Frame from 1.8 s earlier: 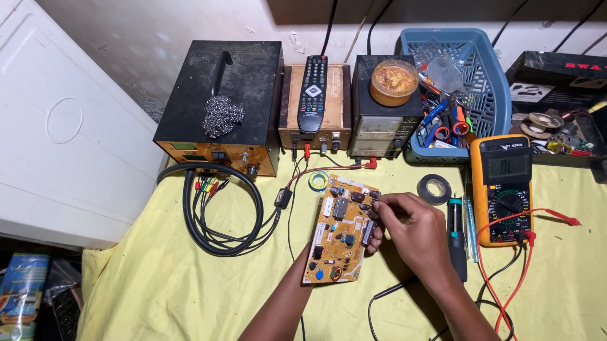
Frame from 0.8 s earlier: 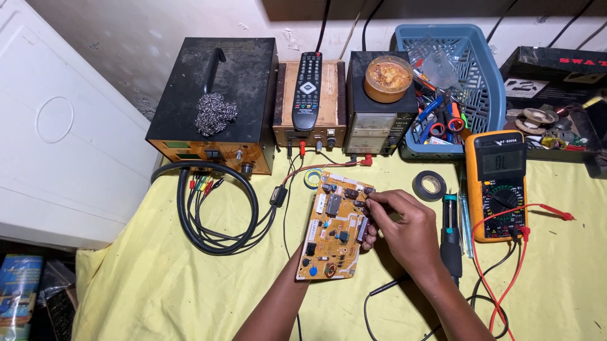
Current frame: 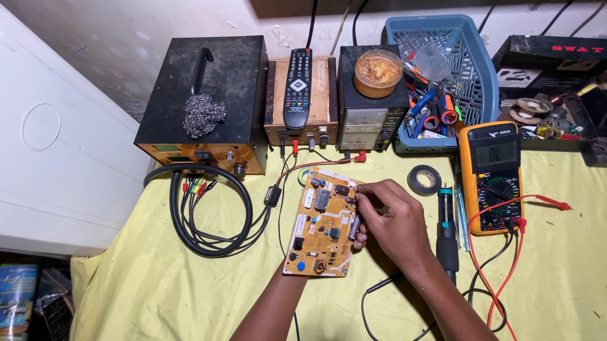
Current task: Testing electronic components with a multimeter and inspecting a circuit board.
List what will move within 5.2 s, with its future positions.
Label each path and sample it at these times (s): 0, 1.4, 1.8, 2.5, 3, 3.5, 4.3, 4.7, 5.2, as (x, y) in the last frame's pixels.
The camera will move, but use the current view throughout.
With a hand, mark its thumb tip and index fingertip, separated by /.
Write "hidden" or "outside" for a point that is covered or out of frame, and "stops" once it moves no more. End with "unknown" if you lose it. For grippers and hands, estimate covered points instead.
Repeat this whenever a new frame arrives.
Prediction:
left hand: (321, 197)/(353, 224) (333, 199)/(361, 223) (330, 195)/(360, 221) (329, 193)/(359, 219) (333, 199)/(361, 224) (330, 198)/(361, 220) (348, 196)/(358, 218) (356, 205)/(366, 226) (347, 210)/(358, 228)

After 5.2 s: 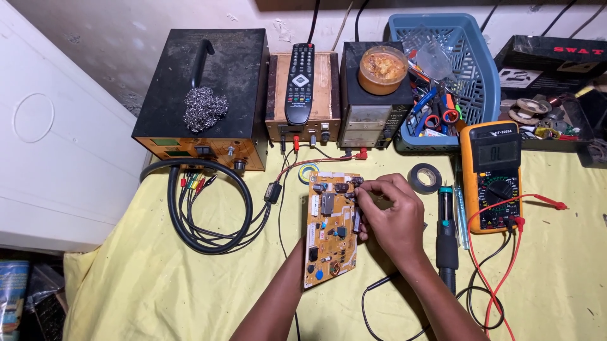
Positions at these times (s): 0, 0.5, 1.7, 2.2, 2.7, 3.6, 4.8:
orange and green circuit board: (332, 227) (332, 227) (328, 225) (328, 226) (329, 227) (389, 231) (407, 231)
left hand: (346, 207)/(357, 224) (338, 217)/(350, 232) (335, 210)/(349, 223) (332, 206)/(345, 218) (362, 186)/(381, 201) (359, 188)/(355, 172) (384, 208)/(382, 177)
right hand: (360, 191)/(362, 187) (359, 188)/(361, 188) (359, 188)/(355, 179) (361, 187)/(357, 181) (359, 187)/(355, 182) (392, 202)/(385, 184) (427, 186)/(388, 190)

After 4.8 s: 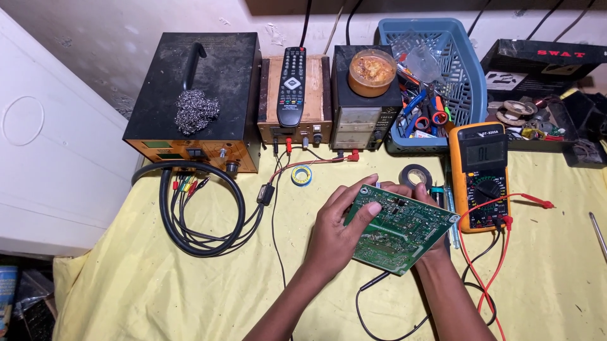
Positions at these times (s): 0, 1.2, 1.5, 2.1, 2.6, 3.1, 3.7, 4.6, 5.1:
orange and green circuit board: (398, 227) (402, 229) (401, 229) (401, 228) (399, 229) (397, 228) (392, 227) (386, 224) (387, 224)
left hand: (375, 204)/(373, 174) (378, 210)/(376, 175) (375, 210)/(376, 173) (368, 205)/(376, 176) (366, 203)/(375, 174) (362, 201)/(373, 177) (356, 201)/(361, 178) (351, 196)/(351, 177) (353, 197)/(355, 171)
right hand: (418, 184)/(380, 189) (424, 189)/(385, 193) (424, 189)/(386, 193) (422, 190)/(385, 192) (418, 188)/(382, 191) (415, 189)/(380, 191) (422, 179)/(368, 187) (435, 170)/(374, 179) (434, 170)/(375, 178)

